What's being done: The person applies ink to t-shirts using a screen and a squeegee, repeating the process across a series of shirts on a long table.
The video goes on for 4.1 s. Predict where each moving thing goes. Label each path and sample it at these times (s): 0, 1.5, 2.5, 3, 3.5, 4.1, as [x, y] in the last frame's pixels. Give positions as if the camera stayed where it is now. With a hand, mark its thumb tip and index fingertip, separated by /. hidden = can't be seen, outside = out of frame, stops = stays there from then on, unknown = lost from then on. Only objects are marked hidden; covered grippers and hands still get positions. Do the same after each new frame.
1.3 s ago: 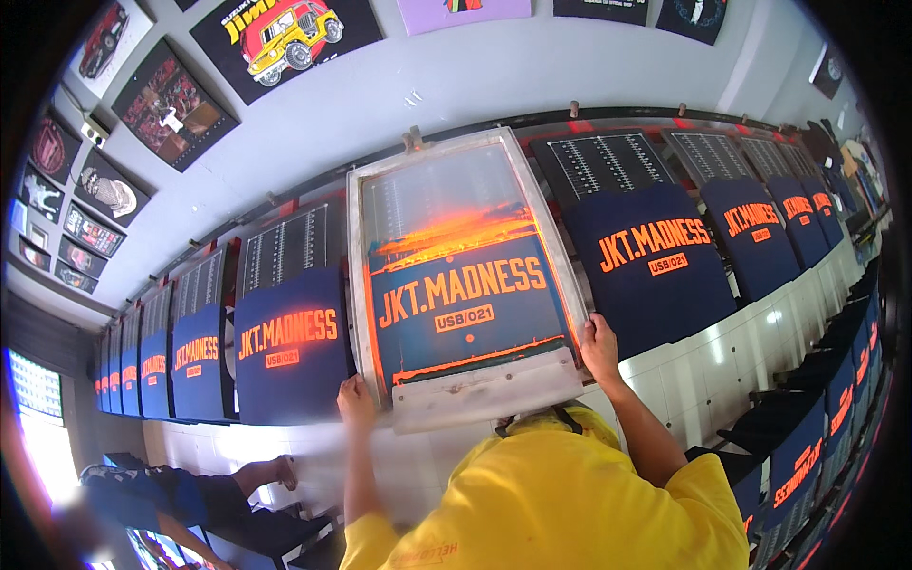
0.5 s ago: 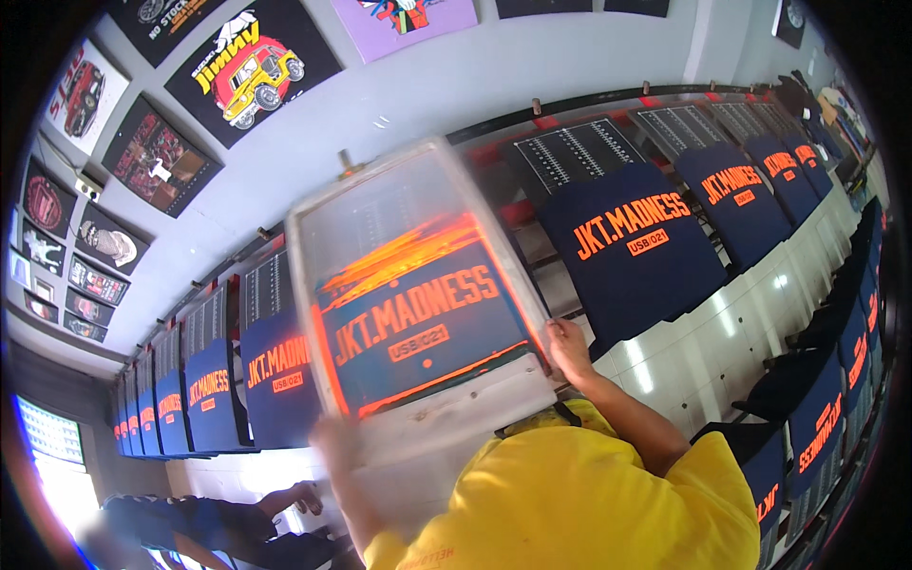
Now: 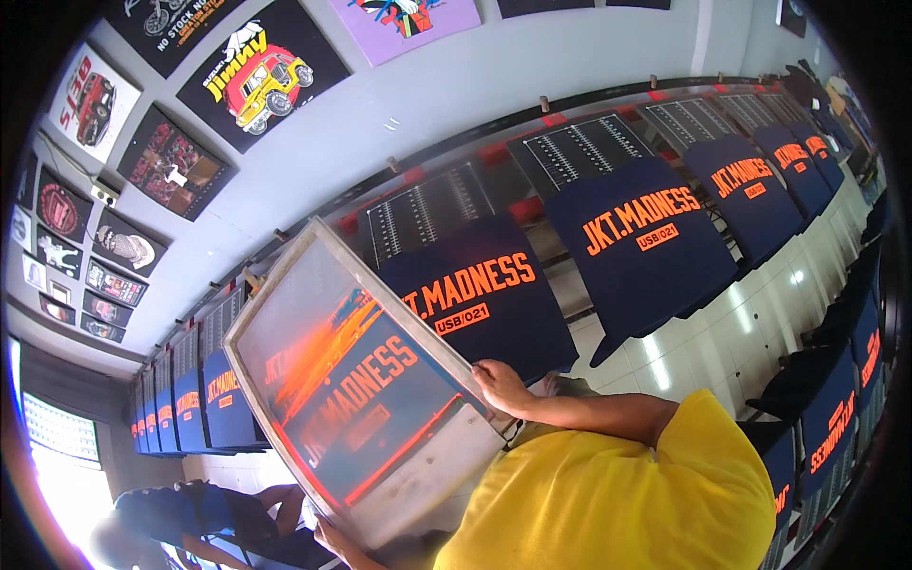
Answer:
metal-framed printing screen: [356, 388] [726, 240] [777, 279] [797, 296] [811, 291] [818, 256]
metal squeegee: [423, 482] [733, 355] [745, 380] [755, 361] [777, 337] [797, 298]
left hand: [313, 513]/[331, 513] [658, 291]/[647, 294] [712, 266]/[704, 268] [745, 269]/[738, 265] [773, 253]/[768, 253] [790, 225]/[786, 226]
right hand: [475, 368]/[476, 375] [802, 338]/[799, 344] [803, 421]/[794, 426] [792, 424]/[785, 427] [804, 402]/[799, 402] [825, 357]/[819, 358]

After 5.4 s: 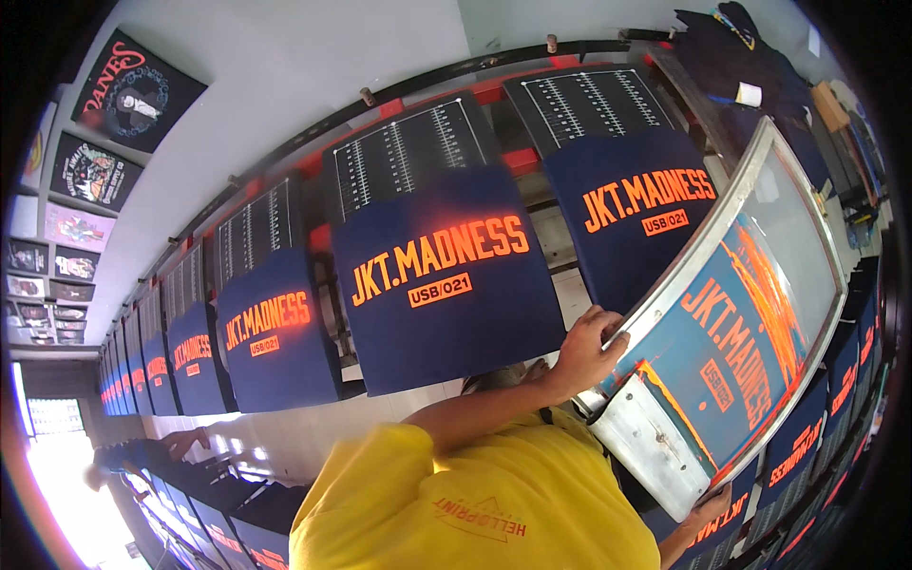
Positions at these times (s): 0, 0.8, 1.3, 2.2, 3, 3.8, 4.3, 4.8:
metal-framed printing screen: [731, 331] [729, 292] [732, 276] [654, 184] [689, 162] [702, 172] [705, 172] [706, 148]
metal squeegee: [651, 445] [665, 404] [676, 394] [659, 341] [750, 321] [751, 336] [751, 339] [761, 321]
left hand: [624, 336]/[619, 321] [630, 272]/[625, 264] [623, 259]/[615, 247] [539, 291]/[529, 286] [661, 353]/[640, 326] [522, 251]/[494, 219] [532, 250]/[505, 223] [640, 315]/[625, 304]
right hand: [728, 484]/[721, 477] [739, 454]/[731, 455] [750, 442]/[747, 438] [762, 296]/[757, 308] [807, 239]/[802, 245] [826, 261]/[825, 278] [829, 263]/[827, 276] [827, 246]/[828, 263]

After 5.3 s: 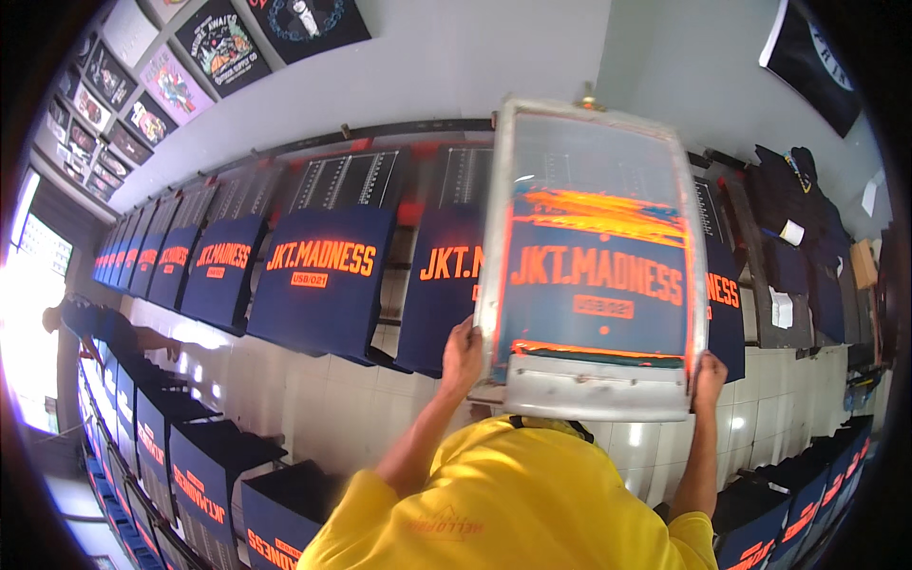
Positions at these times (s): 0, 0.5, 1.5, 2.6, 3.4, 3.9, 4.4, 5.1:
metal-framed printing screen: [598, 254] [522, 253] [513, 247] [510, 251] [501, 247] [498, 248] [501, 245] [503, 241]
metal squeegee: [597, 390] [524, 375] [507, 368] [505, 369] [501, 367] [501, 359] [510, 329] [511, 242]
left hand: [479, 330]/[481, 318] [404, 319]/[403, 317] [394, 311]/[394, 305] [392, 312]/[391, 308] [386, 306]/[386, 305] [456, 400]/[454, 416] [489, 381]/[504, 401] [489, 385]/[492, 407]
right hand: [708, 355]/[702, 367] [638, 339]/[633, 351] [624, 338]/[619, 343] [621, 333]/[618, 334] [612, 329]/[618, 315] [540, 390]/[523, 356] [539, 348]/[541, 327] [533, 254]/[534, 238]

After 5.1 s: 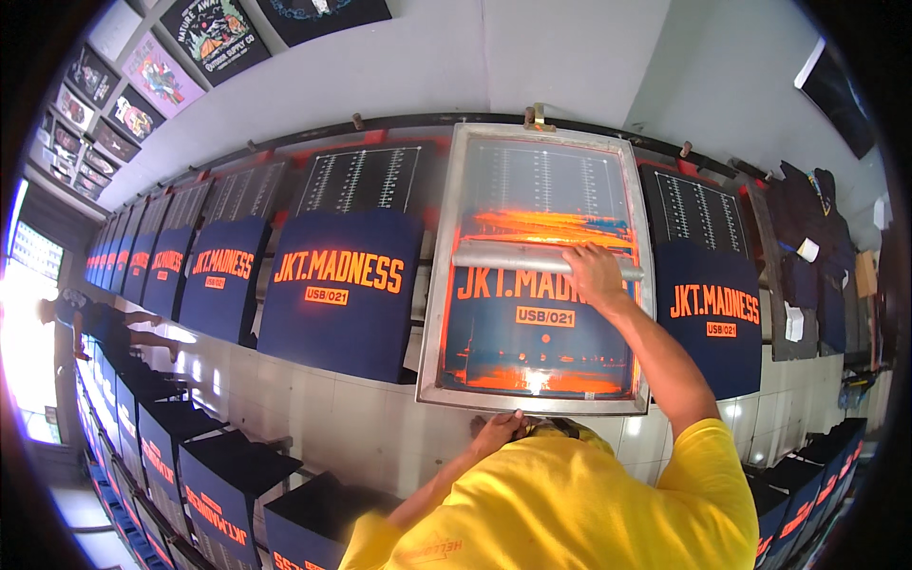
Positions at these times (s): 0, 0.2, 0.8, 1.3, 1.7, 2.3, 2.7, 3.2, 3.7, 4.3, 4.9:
metal squeegee: [546, 261] [539, 226] [540, 358] [541, 376] [541, 384] [537, 399] [536, 373] [538, 378] [533, 372] [534, 339] [539, 233]
left hand: [523, 408]/[524, 428] [522, 407]/[524, 428] [525, 406]/[526, 424] [523, 403]/[526, 419] [523, 406]/[525, 421] [523, 409]/[525, 421] [524, 408]/[524, 419] [485, 414]/[485, 392] [452, 373]/[460, 364] [452, 336]/[462, 324] [457, 229]/[464, 222]
right hand: [567, 274]/[570, 259] [571, 249]/[574, 231] [568, 372]/[570, 354] [570, 389]/[573, 374] [565, 403]/[565, 387] [569, 412]/[566, 397] [568, 387]/[565, 371] [570, 390]/[564, 373] [606, 391]/[606, 375] [608, 356]/[607, 346] [613, 245]/[612, 241]

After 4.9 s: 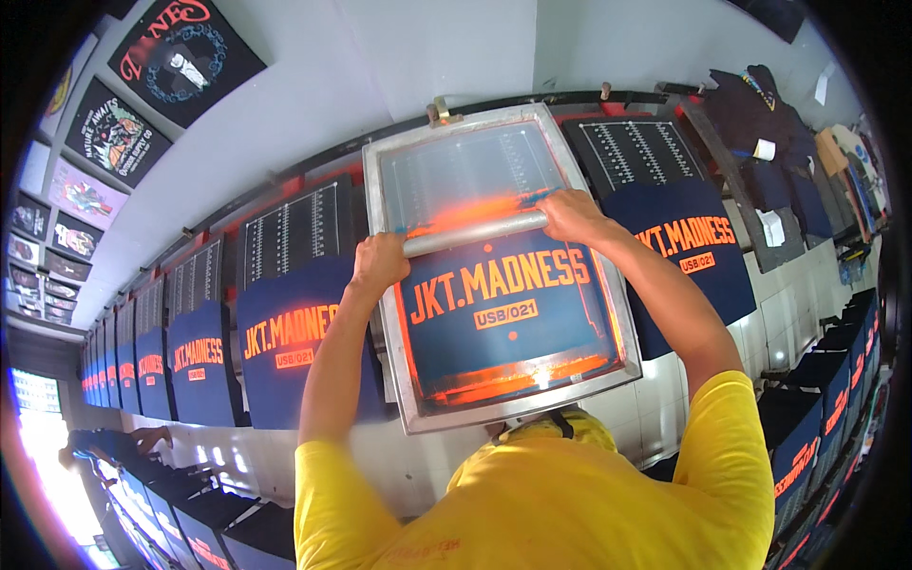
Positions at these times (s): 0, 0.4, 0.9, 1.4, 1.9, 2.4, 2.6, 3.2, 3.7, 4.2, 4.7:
metal squeegee: [475, 234] [523, 337] [534, 382] [533, 377] [530, 385] [503, 266] [497, 251] [520, 383] [506, 312] [492, 250] [504, 289]
left hand: [392, 258]/[398, 248] [432, 351]/[439, 342] [455, 405]/[462, 393] [450, 394]/[457, 385] [454, 404]/[461, 389] [429, 302]/[435, 289] [424, 272]/[428, 261] [441, 400]/[449, 389] [431, 338]/[439, 319] [413, 267]/[417, 257] [408, 314]/[416, 302]
right hand: [555, 220]/[553, 217] [607, 319]/[604, 311] [611, 369]/[609, 363] [610, 361]/[607, 353] [610, 370]/[608, 362] [583, 258]/[580, 250] [573, 231]/[571, 225] [604, 367]/[600, 360] [586, 299]/[586, 294] [571, 230]/[569, 226] [595, 275]/[594, 270]

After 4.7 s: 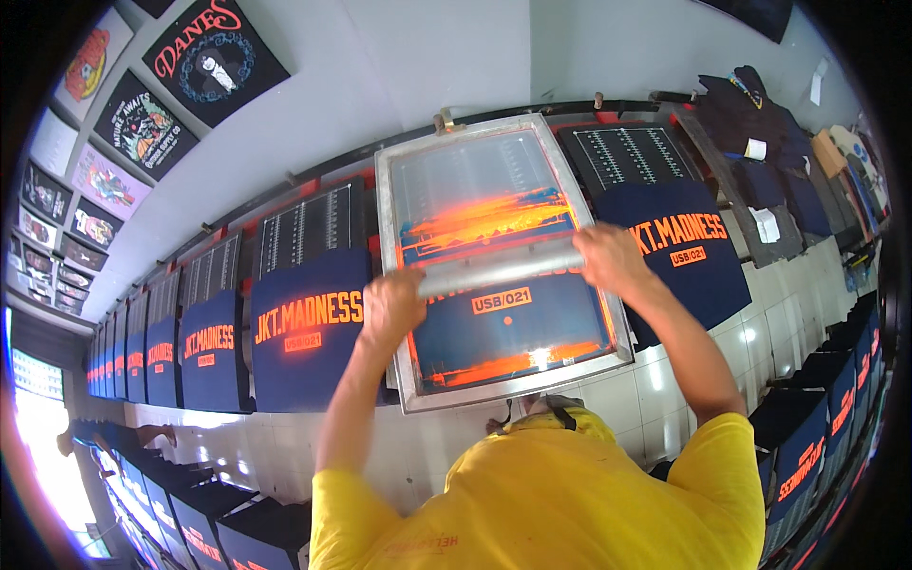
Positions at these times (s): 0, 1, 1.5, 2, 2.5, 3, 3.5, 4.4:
metal-framed printing screen: [493, 259] [492, 257] [483, 264] [479, 264] [566, 252] [695, 298] [667, 251] [635, 230]
metal squeegee: [499, 268] [521, 375] [514, 385] [512, 379] [588, 381] [651, 422] [667, 378] [688, 333]
left hand: [410, 292]/[418, 280] [427, 388]/[412, 365] [387, 368]/[389, 373] [380, 366]/[386, 370] [453, 349]/[455, 349] [578, 342]/[574, 337] [571, 329]/[565, 324] [599, 321]/[590, 328]
right hand: [586, 256]/[584, 251] [605, 340]/[613, 318] [616, 310]/[617, 303] [614, 305]/[610, 307] [693, 320]/[685, 329] [750, 419]/[741, 424] [757, 344]/[752, 358] [739, 271]/[733, 276]

